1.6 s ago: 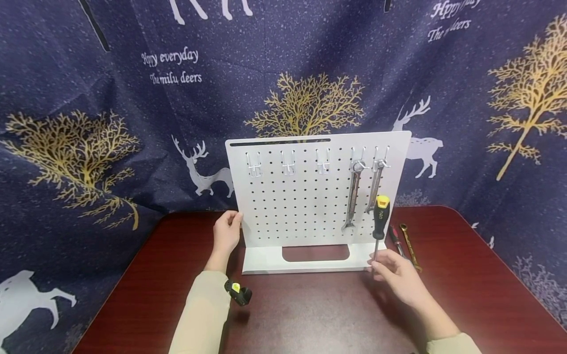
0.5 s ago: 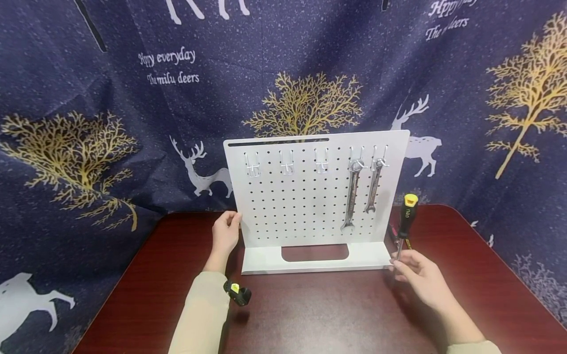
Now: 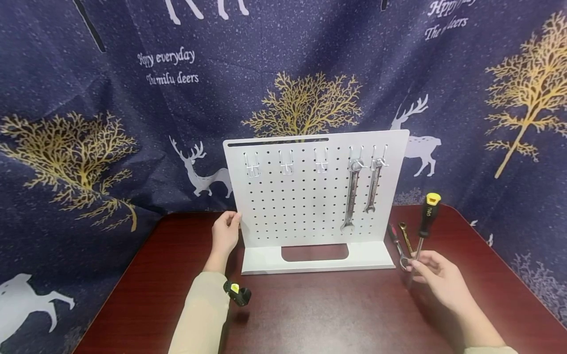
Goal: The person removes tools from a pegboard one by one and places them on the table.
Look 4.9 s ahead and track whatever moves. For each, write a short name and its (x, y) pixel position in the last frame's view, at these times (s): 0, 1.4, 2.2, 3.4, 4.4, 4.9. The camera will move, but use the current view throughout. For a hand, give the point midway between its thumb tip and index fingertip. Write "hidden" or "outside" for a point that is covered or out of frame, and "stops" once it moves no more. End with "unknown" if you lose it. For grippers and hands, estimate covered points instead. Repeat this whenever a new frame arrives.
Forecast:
large silver combination wrench: (352, 195) (352, 195) (352, 195) (352, 195) (346, 198) (351, 207)
right hand: (413, 261) (428, 253) (425, 254) (397, 220) (349, 200) (347, 213)

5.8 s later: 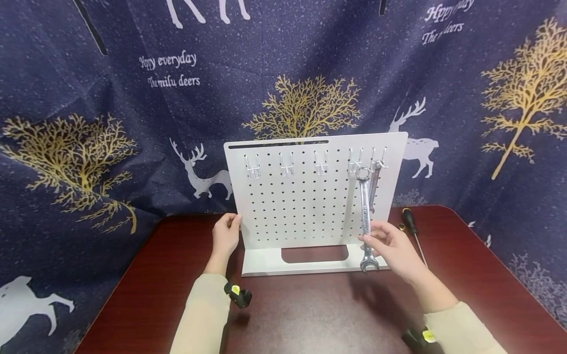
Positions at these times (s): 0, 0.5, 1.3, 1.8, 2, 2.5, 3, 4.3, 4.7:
large silver combination wrench: (366, 218) (372, 220) (403, 226) (427, 234) (433, 235) (445, 241) (448, 243) (435, 246) (436, 247)
right hand: (363, 233) (370, 238) (398, 242) (424, 242) (432, 243) (443, 243) (445, 237) (435, 240) unknown

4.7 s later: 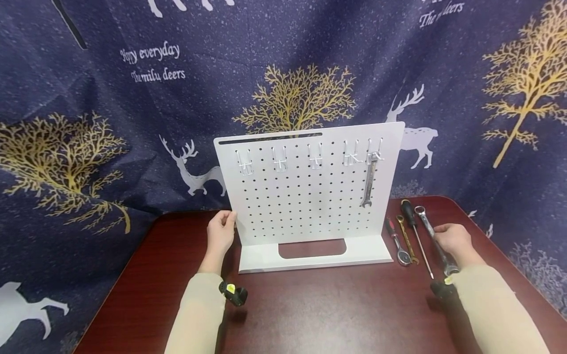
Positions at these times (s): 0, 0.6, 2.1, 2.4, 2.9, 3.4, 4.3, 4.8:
small silver combination wrench: (369, 180) (369, 180) (369, 185) (374, 190) (380, 197) (385, 200) (401, 205) (416, 211)

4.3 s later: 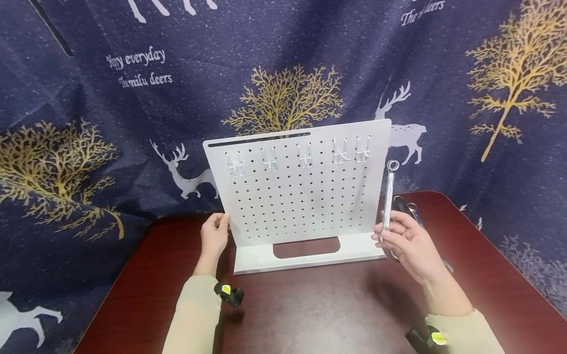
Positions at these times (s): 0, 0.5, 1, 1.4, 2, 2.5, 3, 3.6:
small silver combination wrench: (389, 202) (404, 207) (412, 210) (411, 212) (425, 218) (437, 220) (438, 226) hidden
right hand: (384, 226) (397, 222) (404, 223) (406, 223) (420, 228) (435, 227) (436, 230) unknown

